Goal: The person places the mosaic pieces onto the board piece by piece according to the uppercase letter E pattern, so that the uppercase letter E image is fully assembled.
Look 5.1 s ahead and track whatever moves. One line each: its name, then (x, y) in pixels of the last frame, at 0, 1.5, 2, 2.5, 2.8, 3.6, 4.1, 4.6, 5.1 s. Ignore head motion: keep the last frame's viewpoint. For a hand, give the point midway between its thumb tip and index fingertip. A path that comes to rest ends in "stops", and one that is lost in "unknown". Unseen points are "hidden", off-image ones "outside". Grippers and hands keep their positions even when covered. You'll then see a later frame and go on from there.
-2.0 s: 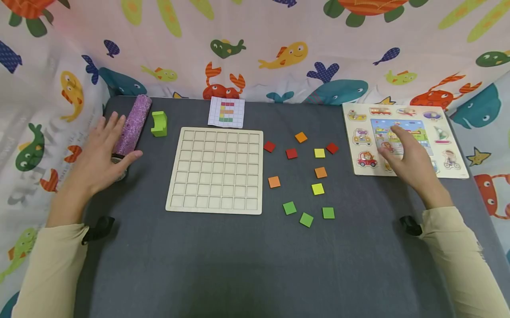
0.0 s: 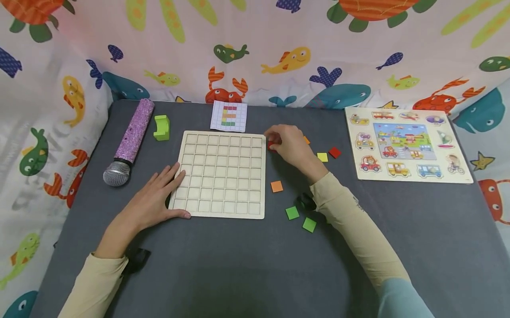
red square mosaic tile: (271, 145) (211, 150) stops
red square mosaic tile: (294, 157) (294, 157) (294, 157) (294, 157) (293, 158) (276, 158) (244, 154) (225, 148) (222, 150)
right hand: (269, 142) (209, 147) (237, 147) (290, 152) (292, 159) (276, 152) (243, 149) (226, 143) (223, 147)

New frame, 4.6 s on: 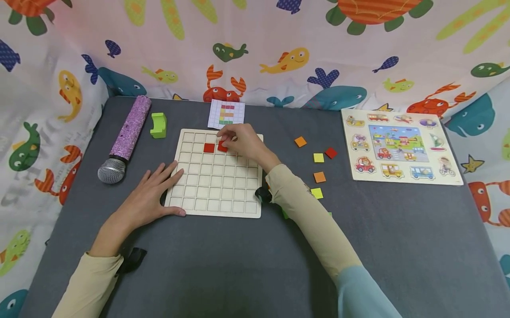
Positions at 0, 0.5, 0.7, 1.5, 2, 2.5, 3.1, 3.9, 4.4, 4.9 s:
red square mosaic tile: (331, 153) (331, 153) (331, 153) (331, 153) (331, 153) (324, 147) (274, 149) (231, 149) stops
right hand: (224, 142) (221, 145) (223, 144) (317, 144) (329, 150) (323, 143) (273, 144) (230, 144) (230, 145) (243, 143)

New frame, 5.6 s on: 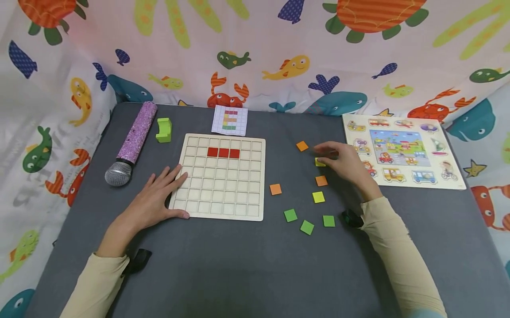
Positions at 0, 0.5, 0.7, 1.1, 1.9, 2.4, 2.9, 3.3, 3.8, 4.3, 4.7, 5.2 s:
yellow square mosaic tile: (320, 162) (322, 161) (323, 163) (313, 163) (269, 155) (228, 162) (212, 160) stops
right hand: (316, 154) (320, 159) (320, 158) (312, 157) (267, 149) (225, 158) (210, 156) (208, 159) (209, 159) (238, 145) (288, 138) (301, 143)

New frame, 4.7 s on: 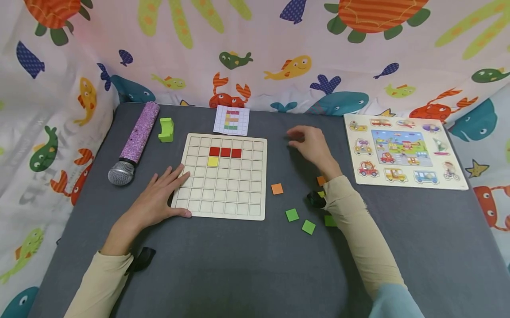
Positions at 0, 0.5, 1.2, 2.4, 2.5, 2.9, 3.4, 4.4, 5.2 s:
orange square mosaic tile: (303, 145) (303, 145) (274, 155) (211, 172) stops
orange square mosaic tile: (277, 189) (277, 189) (277, 189) (277, 189) (277, 189) (277, 189) (277, 189) (277, 188) (258, 179)
right hand: (290, 138) (303, 143) (273, 148) (208, 168) (208, 168) (209, 169) (227, 169) (271, 188) (253, 177)

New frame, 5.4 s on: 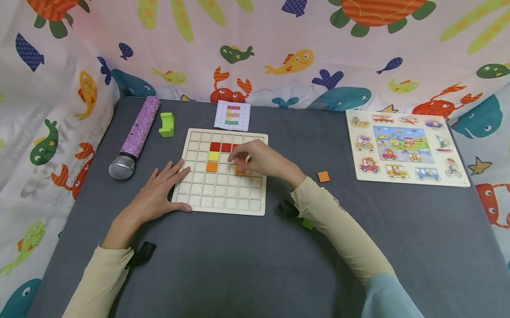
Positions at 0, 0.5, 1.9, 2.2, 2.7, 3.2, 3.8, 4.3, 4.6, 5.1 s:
orange square mosaic tile: (241, 170) (223, 168) stops
orange square mosaic tile: (324, 177) (324, 177) (324, 177) (324, 177) (326, 177) (301, 172) (253, 169) (234, 170) stops
right hand: (236, 166) (218, 163) (286, 159) (311, 165) (322, 174) (300, 166) (250, 163) (231, 165) (232, 165) (253, 162)

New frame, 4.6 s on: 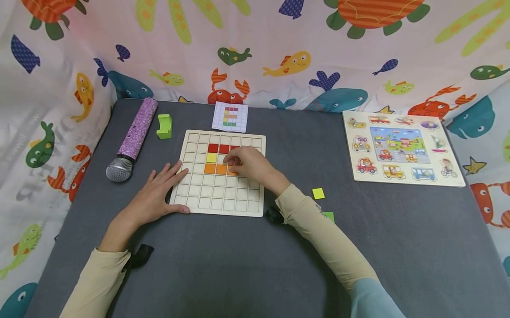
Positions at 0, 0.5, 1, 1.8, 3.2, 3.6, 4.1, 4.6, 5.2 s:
yellow square mosaic tile: (318, 193) (318, 193) (318, 193) (319, 195) (231, 178) (211, 178) (206, 180) stops
right hand: (230, 167) (251, 163) (305, 178) (314, 191) (230, 172) (210, 172) (203, 175) (205, 175) (216, 175)

